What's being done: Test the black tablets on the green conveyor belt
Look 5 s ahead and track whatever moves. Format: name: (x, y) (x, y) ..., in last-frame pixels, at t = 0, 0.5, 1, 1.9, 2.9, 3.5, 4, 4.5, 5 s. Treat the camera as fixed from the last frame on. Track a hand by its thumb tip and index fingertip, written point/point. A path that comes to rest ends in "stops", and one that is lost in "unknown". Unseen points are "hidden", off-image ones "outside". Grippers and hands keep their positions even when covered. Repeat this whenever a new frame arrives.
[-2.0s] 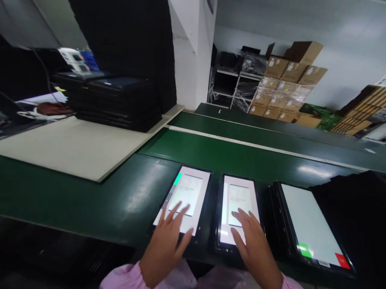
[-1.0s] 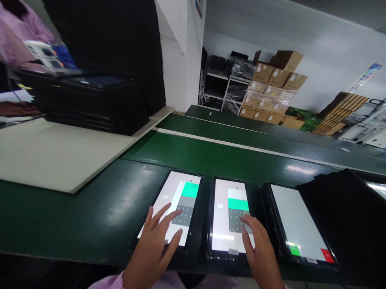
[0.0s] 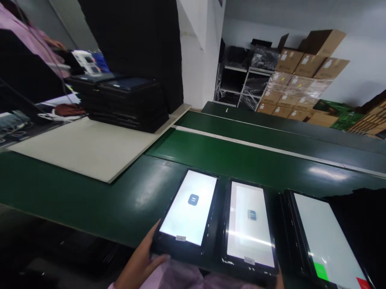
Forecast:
black tablet with white label: (189, 209) (193, 201) (195, 203) stops
left hand: (166, 250)/(161, 220) (171, 241)/(168, 222) (166, 195)/(168, 197) (170, 198)/(172, 198) (168, 197)/(172, 197) (196, 197)/(207, 193) (201, 198)/(211, 194) (180, 206)/(194, 197) (189, 205)/(203, 196)

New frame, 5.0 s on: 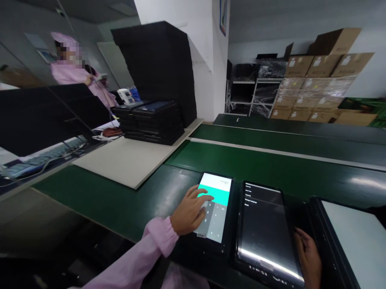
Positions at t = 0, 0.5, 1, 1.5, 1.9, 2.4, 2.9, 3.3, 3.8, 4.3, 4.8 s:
left hand: (202, 209)/(215, 200) (213, 208)/(226, 202) (197, 190)/(202, 180) (200, 179)/(200, 172) (202, 182)/(202, 173) (190, 197)/(194, 189) (191, 199)/(194, 189) (196, 198)/(195, 186) (203, 186)/(209, 180) (197, 191)/(201, 183) (195, 196)/(201, 188)
right hand: (295, 233)/(293, 230) (297, 233)/(294, 230) (307, 232)/(300, 226) (267, 208)/(262, 199) (295, 226)/(293, 217) (294, 234)/(291, 221) (288, 227)/(292, 221) (292, 228)/(292, 221) (277, 209)/(272, 197) (266, 202)/(261, 190) (263, 222)/(258, 208)

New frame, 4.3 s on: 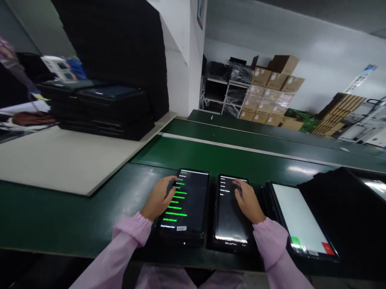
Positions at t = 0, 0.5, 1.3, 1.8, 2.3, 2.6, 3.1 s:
black tablet with white label: (186, 201) (186, 201) (186, 201) (187, 201) (237, 206) (236, 210) (245, 209)
left hand: (176, 187)/(179, 179) (173, 192)/(179, 184) (166, 201)/(167, 191) (167, 208)/(163, 198) (223, 230)/(213, 206) (217, 221)/(210, 210) (218, 218)/(218, 205)
right hand: (237, 190)/(233, 180) (235, 205)/(231, 195) (218, 219)/(218, 200) (191, 220)/(203, 203) (255, 227)/(263, 211) (266, 229)/(259, 217) (285, 236)/(272, 220)

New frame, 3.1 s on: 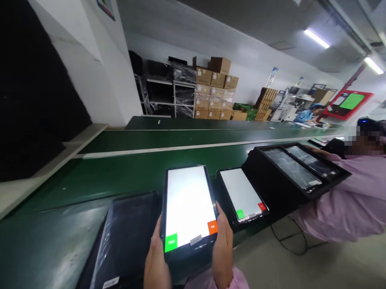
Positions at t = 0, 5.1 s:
left hand: (155, 232)/(162, 216) (166, 194)/(161, 195)

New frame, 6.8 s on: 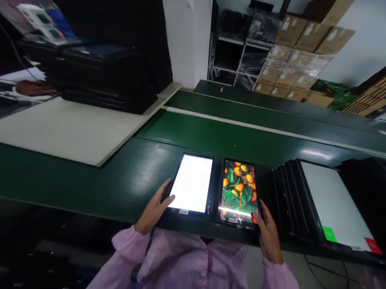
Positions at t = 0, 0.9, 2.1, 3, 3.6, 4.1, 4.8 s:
left hand: (174, 192)/(170, 178) (179, 195)/(170, 179) (180, 196)/(176, 179) (196, 207)/(201, 193) (188, 199)/(192, 188) (174, 162)/(171, 172) (178, 165)/(175, 172)
right hand: (256, 210)/(259, 198) (250, 206)/(260, 198) (244, 210)/(243, 197) (252, 210)/(250, 199) (255, 210)/(256, 197) (265, 186)/(263, 185) (253, 189)/(248, 182)

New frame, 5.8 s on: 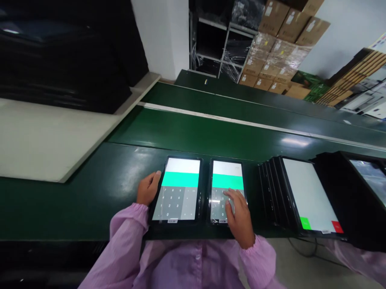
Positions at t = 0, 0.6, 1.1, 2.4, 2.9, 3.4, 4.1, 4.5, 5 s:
left hand: (159, 173)/(154, 184) (159, 173)/(154, 185) (155, 171)/(153, 182) (183, 189)/(193, 180) (160, 202)/(172, 189) (183, 193)/(193, 181) (180, 190)/(191, 180) (163, 162)/(168, 153) (169, 167)/(171, 154)
right hand: (228, 202)/(223, 193) (239, 191)/(236, 183) (244, 190)/(244, 183) (251, 187)/(250, 184) (249, 186)/(249, 184) (249, 187)/(249, 184) (250, 187)/(249, 184) (246, 178)/(245, 172) (249, 176)/(245, 171)

